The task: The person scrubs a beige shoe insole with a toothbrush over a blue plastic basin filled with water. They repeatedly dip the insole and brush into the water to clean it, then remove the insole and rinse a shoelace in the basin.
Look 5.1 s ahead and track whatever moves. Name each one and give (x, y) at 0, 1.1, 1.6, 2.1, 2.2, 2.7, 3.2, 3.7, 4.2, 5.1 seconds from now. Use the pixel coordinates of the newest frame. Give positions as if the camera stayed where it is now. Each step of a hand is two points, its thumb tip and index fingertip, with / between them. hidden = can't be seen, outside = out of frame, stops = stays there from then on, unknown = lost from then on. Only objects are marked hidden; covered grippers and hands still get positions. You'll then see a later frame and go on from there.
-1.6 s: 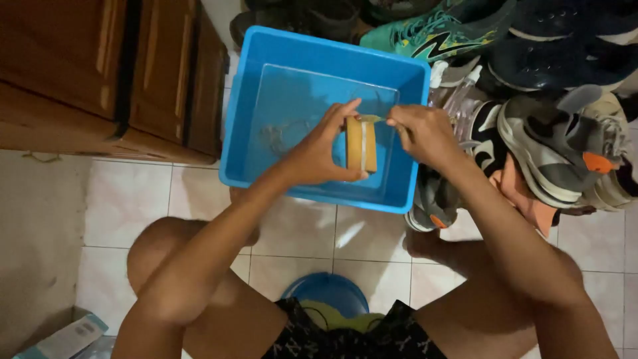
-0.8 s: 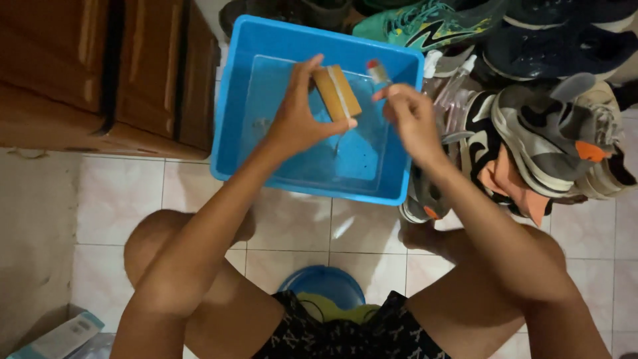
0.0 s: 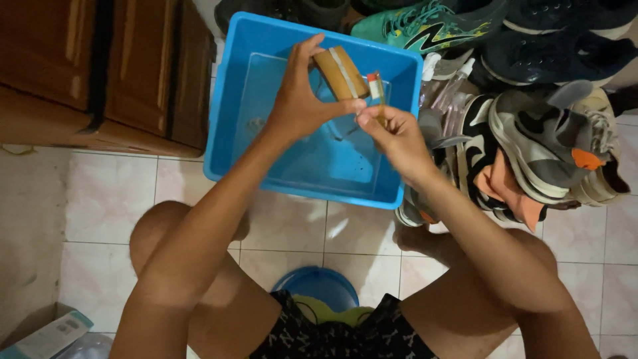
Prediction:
tan wooden brush block: (341, 75) (328, 71) (331, 73) (355, 117) (355, 116) (352, 116) (351, 118) stops
yellow toothbrush with red tip: (382, 108) (365, 150) (376, 123) (382, 106) (384, 106) (384, 109) (376, 111) (374, 110) stops
white shoelace: (346, 79) (337, 89) (335, 78) (358, 120) (359, 119) (355, 119) (353, 120) stops
left hand: (359, 109)/(320, 36) (345, 107)/(319, 32) (346, 99)/(324, 42) (358, 158)/(360, 83) (360, 159)/(358, 76) (355, 156)/(356, 75) (350, 155)/(358, 80) (353, 161)/(350, 79) (352, 156)/(359, 89) (354, 155)/(345, 79)
right hand: (363, 119)/(360, 123) (348, 157)/(345, 160) (375, 130)/(367, 121) (366, 115)/(369, 112) (367, 113)/(372, 111) (364, 113)/(369, 112) (363, 112)/(361, 120) (360, 115)/(359, 119) (360, 114)/(357, 117) (360, 111)/(354, 116)

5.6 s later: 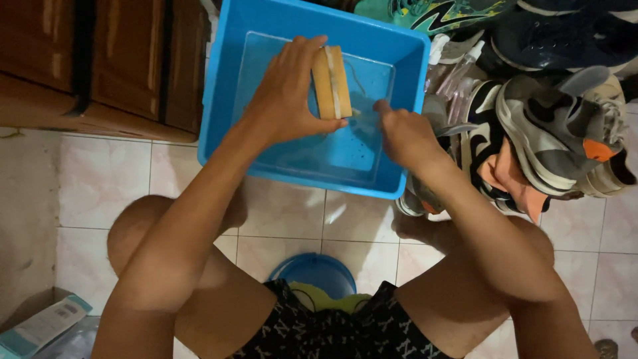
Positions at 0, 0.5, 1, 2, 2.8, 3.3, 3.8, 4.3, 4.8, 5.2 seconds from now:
tan wooden brush block: (332, 83) (328, 84) (318, 81) (341, 99) (344, 101) (346, 103) (348, 110) (349, 120) stops
yellow toothbrush with red tip: (374, 116) (372, 105) (365, 105) (377, 119) (379, 106) stops
white shoelace: (334, 87) (330, 88) (322, 84) (344, 99) (347, 101) (349, 103) (352, 110) (352, 123) stops
left hand: (341, 126)/(324, 37) (336, 128)/(325, 42) (330, 123)/(311, 37) (348, 142)/(338, 59) (350, 142)/(344, 64) (351, 143)/(347, 65) (349, 147)/(353, 74) (350, 158)/(355, 87) stops
right hand: (389, 131)/(380, 107) (385, 129)/(371, 107) (376, 125)/(372, 121) (376, 118)/(393, 124) (377, 107)/(394, 109) (380, 104)/(395, 106) (380, 107)/(394, 103) stops

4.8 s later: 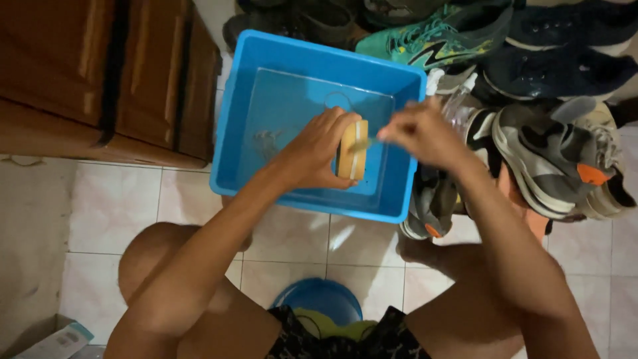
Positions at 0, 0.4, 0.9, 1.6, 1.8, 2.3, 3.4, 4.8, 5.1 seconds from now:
yellow toothbrush with red tip: (380, 139) (381, 136) (387, 135) (391, 127) (379, 143) (376, 143) (394, 114) (371, 151) (369, 154)
white shoelace: (356, 153) (357, 152) (358, 152) (359, 151) (356, 151) (356, 152) (359, 156) (353, 141) (351, 139)
left hand: (353, 184)/(360, 118) (356, 184)/(363, 120) (356, 185)/(363, 119) (355, 184)/(362, 120) (353, 183)/(360, 118) (352, 183)/(362, 121) (357, 186)/(362, 121) (355, 177)/(358, 107) (355, 174)/(355, 104)
right hand: (381, 135)/(394, 136) (381, 138)/(391, 135) (385, 138)/(394, 136) (386, 133)/(399, 133) (381, 142)/(391, 141) (379, 141)/(386, 138) (387, 124)/(395, 125) (373, 146)/(385, 143) (374, 147)/(384, 142)

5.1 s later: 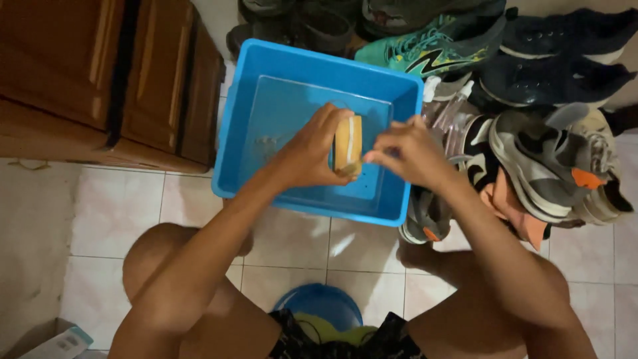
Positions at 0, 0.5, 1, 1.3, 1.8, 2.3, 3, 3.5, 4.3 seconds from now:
tan wooden brush block: (348, 146) (348, 144) (349, 140) (353, 144) (357, 151) (357, 153) (353, 152) (352, 153) (350, 129)
yellow toothbrush with red tip: (368, 161) (371, 159) (374, 153) (385, 139) (387, 135) (385, 133) (381, 141) (383, 132) (376, 130)
white shoelace: (350, 146) (351, 144) (351, 140) (356, 146) (360, 154) (360, 156) (356, 154) (354, 155) (351, 131)
left hand: (354, 180)/(353, 112) (353, 178)/(352, 110) (355, 173)/(350, 106) (358, 180)/(356, 113) (359, 186)/(363, 122) (359, 186)/(364, 124) (356, 186)/(361, 120) (355, 186)/(359, 124) (365, 165)/(340, 96)
right hand: (372, 154)/(382, 149) (374, 154)/(383, 149) (377, 150)/(391, 147) (384, 142)/(398, 142) (383, 140)/(399, 140) (383, 137)/(400, 135) (384, 138)/(394, 136) (384, 133)/(396, 132) (366, 146)/(361, 156)

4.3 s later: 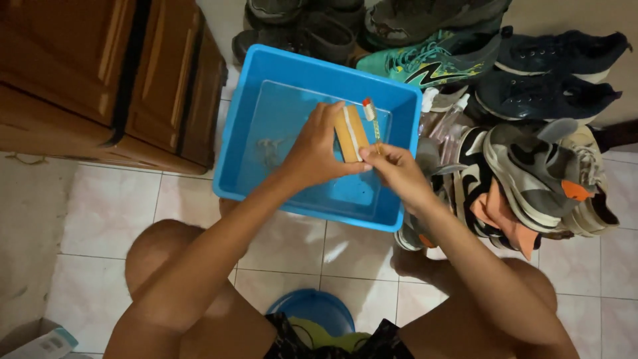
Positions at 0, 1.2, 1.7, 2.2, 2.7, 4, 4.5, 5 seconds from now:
tan wooden brush block: (352, 134) (333, 110) (335, 116) (366, 156) (369, 165) (361, 168) (347, 144) (328, 125)
yellow toothbrush with red tip: (377, 136) (378, 161) (380, 166) (393, 130) (387, 132) (387, 113) (382, 122) (380, 136)
white shoelace: (353, 136) (344, 131) (341, 133) (368, 158) (371, 165) (362, 166) (348, 147) (329, 129)
left hand: (366, 169)/(343, 101) (340, 145)/(316, 75) (337, 153)/(322, 80) (359, 191)/(368, 119) (373, 199)/(373, 129) (363, 207)/(367, 136) (354, 181)/(347, 111) (336, 160)/(325, 93)
right hand: (366, 151)/(361, 160) (357, 181)/(356, 167) (362, 181)/(360, 169) (370, 166)/(377, 143) (369, 166)/(383, 137) (377, 128)/(377, 122) (361, 149)/(360, 139) (390, 157)/(383, 130)

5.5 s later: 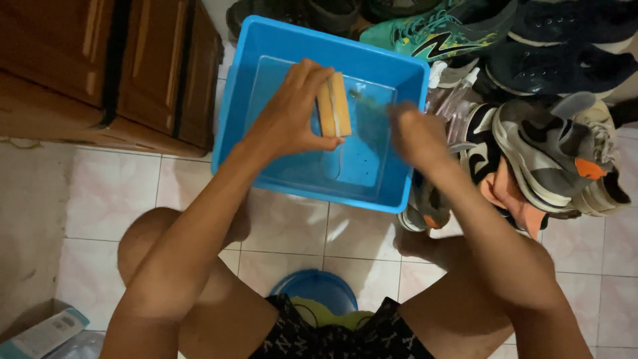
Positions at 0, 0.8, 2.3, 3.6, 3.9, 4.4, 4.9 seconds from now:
tan wooden brush block: (333, 105) (353, 118) (359, 146) stops
yellow toothbrush with red tip: (384, 108) (387, 127) (392, 113) (395, 116) (387, 127) (384, 127) (383, 132)
white shoelace: (335, 110) (354, 120) (359, 148) stops
left hand: (337, 144)/(331, 74) (356, 155)/(355, 88) (357, 177)/(367, 109) (361, 182)/(373, 113) stops
right hand: (397, 123)/(394, 113) (385, 130)/(393, 134) (388, 117)/(395, 121) (395, 111)/(403, 114) (395, 117)/(404, 119) (389, 121)/(401, 120) (386, 128)/(398, 125)

